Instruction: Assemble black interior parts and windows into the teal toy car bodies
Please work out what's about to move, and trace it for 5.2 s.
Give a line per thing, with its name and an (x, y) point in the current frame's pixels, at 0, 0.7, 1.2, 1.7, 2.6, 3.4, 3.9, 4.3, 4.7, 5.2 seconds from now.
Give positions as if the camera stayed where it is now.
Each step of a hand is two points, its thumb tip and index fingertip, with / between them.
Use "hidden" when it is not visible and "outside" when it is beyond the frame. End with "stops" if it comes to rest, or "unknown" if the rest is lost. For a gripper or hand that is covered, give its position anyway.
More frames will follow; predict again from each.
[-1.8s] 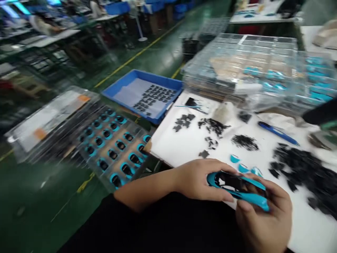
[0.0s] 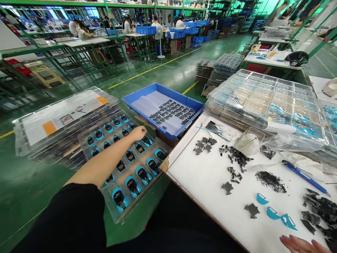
teal toy car body: (139, 148) (184, 186) outside outside (261, 231) (259, 229) (260, 231) (259, 230) (258, 235) (248, 235)
flat black interior plate: (227, 188) (227, 188) (227, 188) (227, 188) (259, 229) (252, 226) (255, 229) (252, 226) (252, 233) (245, 234)

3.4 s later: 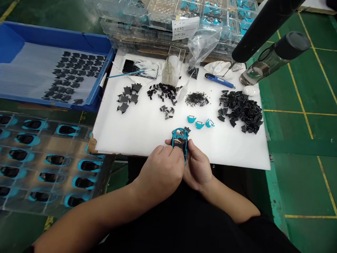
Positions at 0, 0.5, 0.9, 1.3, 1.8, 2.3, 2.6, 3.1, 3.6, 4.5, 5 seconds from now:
teal toy car body: (180, 145) (180, 146) (178, 146) (172, 151) (171, 154) (169, 154) (172, 153) (169, 154) (167, 156) (166, 161) (168, 157)
flat black interior plate: (179, 145) (179, 146) (178, 145) (175, 151) (174, 154) (173, 154) (175, 154) (173, 155) (171, 158) (170, 161) (172, 158)
left hand: (179, 158)/(181, 157) (179, 158)/(182, 157) (178, 158)/(181, 158) (163, 156)/(166, 128) (163, 158)/(167, 139) (163, 160)/(167, 141) (163, 155)/(165, 142) (165, 157)/(163, 134) (163, 160)/(166, 138) (158, 168)/(161, 143) (162, 161)/(165, 137)
right hand: (188, 137)/(172, 140) (189, 139)/(173, 138) (187, 141)/(173, 140) (185, 141)/(171, 144) (174, 160)/(168, 155) (173, 160)/(169, 156) (175, 155)/(174, 154) (174, 157)/(173, 158) (172, 161)/(172, 161) (172, 168)/(175, 168) (174, 160)/(169, 168)

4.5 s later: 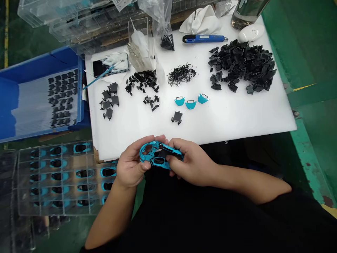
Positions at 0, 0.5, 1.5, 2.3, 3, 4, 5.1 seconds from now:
teal toy car body: (160, 155) (158, 151) (157, 156) (157, 156) (161, 151) (269, 121) (287, 86)
flat black interior plate: (163, 153) (160, 151) (160, 155) (159, 156) (164, 152) (270, 120) (287, 87)
handful of black plastic parts: hidden hidden hidden hidden hidden (252, 56) (265, 59)
left hand: (149, 165)/(149, 138) (146, 158)/(148, 131) (143, 164)/(146, 136) (142, 167)/(146, 137) (153, 160)/(154, 134) (245, 95)/(255, 65) (268, 63)/(249, 68)
right hand: (168, 160)/(169, 160) (161, 153)/(163, 161) (162, 162)/(162, 165) (158, 160)/(162, 166) (160, 150)/(164, 159) (272, 115)/(251, 109) (281, 76)/(273, 81)

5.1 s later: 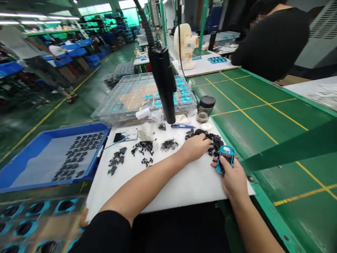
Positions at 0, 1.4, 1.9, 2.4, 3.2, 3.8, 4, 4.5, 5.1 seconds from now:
teal toy car body: (225, 160) (210, 157) (175, 178) (167, 185) (166, 189) (164, 191) (163, 192) (161, 197) (163, 202)
flat black interior plate: (225, 160) (210, 158) (174, 178) (167, 184) (166, 189) (165, 191) (163, 192) (161, 197) (164, 202)
handful of black plastic parts: (208, 144) (116, 177) (121, 176) (126, 176) stops
small black plastic insert: hidden hidden (137, 177) (146, 187) (144, 183) (143, 186) (142, 182) (158, 179) (160, 185)
left hand: (212, 145)/(206, 145) (146, 172)/(148, 167) (136, 171)/(138, 170) (145, 190)/(147, 187) (144, 185)/(143, 179) (142, 187)/(142, 187) (141, 183)/(140, 183) (155, 182)/(155, 182) (152, 186)/(160, 180)
right hand: (218, 154)/(220, 155) (204, 156)/(207, 154) (177, 170)/(171, 174) (172, 173)/(162, 181) (170, 177)/(162, 186) (167, 178)/(159, 178) (165, 179)/(158, 177) (162, 183)/(156, 180) (161, 184)/(156, 180)

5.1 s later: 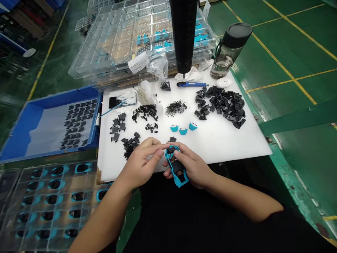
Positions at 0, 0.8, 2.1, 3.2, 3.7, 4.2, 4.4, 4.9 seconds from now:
teal toy car body: (176, 166) (185, 158) (181, 156) (183, 154) stops
flat black interior plate: (177, 166) (186, 159) (182, 157) (183, 156) stops
small black plastic insert: (171, 150) (182, 145) (179, 144) (180, 142) stops
white needle-tip glue bottle: (160, 110) (152, 104) (160, 139) hidden (155, 140) (122, 122) (109, 115) (114, 84)
left hand: (162, 151)/(171, 145) (156, 105)/(154, 98) (169, 146)/(165, 134) unknown
right hand: (173, 149)/(166, 146) (180, 141)/(177, 143) (177, 141)/(173, 142) (179, 139)/(176, 141) stops

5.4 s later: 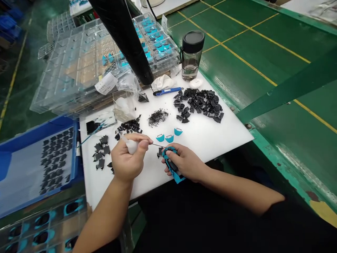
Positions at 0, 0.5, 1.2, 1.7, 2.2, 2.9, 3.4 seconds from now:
teal toy car body: (173, 164) (173, 164) (174, 164) (174, 164) (175, 165) (175, 164) (182, 163)
flat black interior plate: (173, 165) (174, 165) (174, 165) (175, 165) (175, 165) (175, 165) (182, 164)
small black plastic insert: (168, 153) (169, 152) (169, 152) (169, 151) (170, 152) (170, 151) (176, 149)
white needle-tip glue bottle: (132, 146) (128, 147) (129, 145) (131, 144) (63, 102) (136, 120) (141, 124)
left hand: (147, 140)/(147, 142) (144, 140)/(142, 141) (144, 139)/(144, 141) (143, 139)/(143, 141) (80, 95)/(82, 98) (143, 120)/(141, 118) (125, 128)/(117, 121)
right hand: (163, 151)/(164, 154) (163, 151)/(164, 153) (166, 149)/(165, 152) (166, 148)/(165, 152) (165, 149)/(164, 151) (166, 149)/(165, 151) (171, 145)/(170, 147)

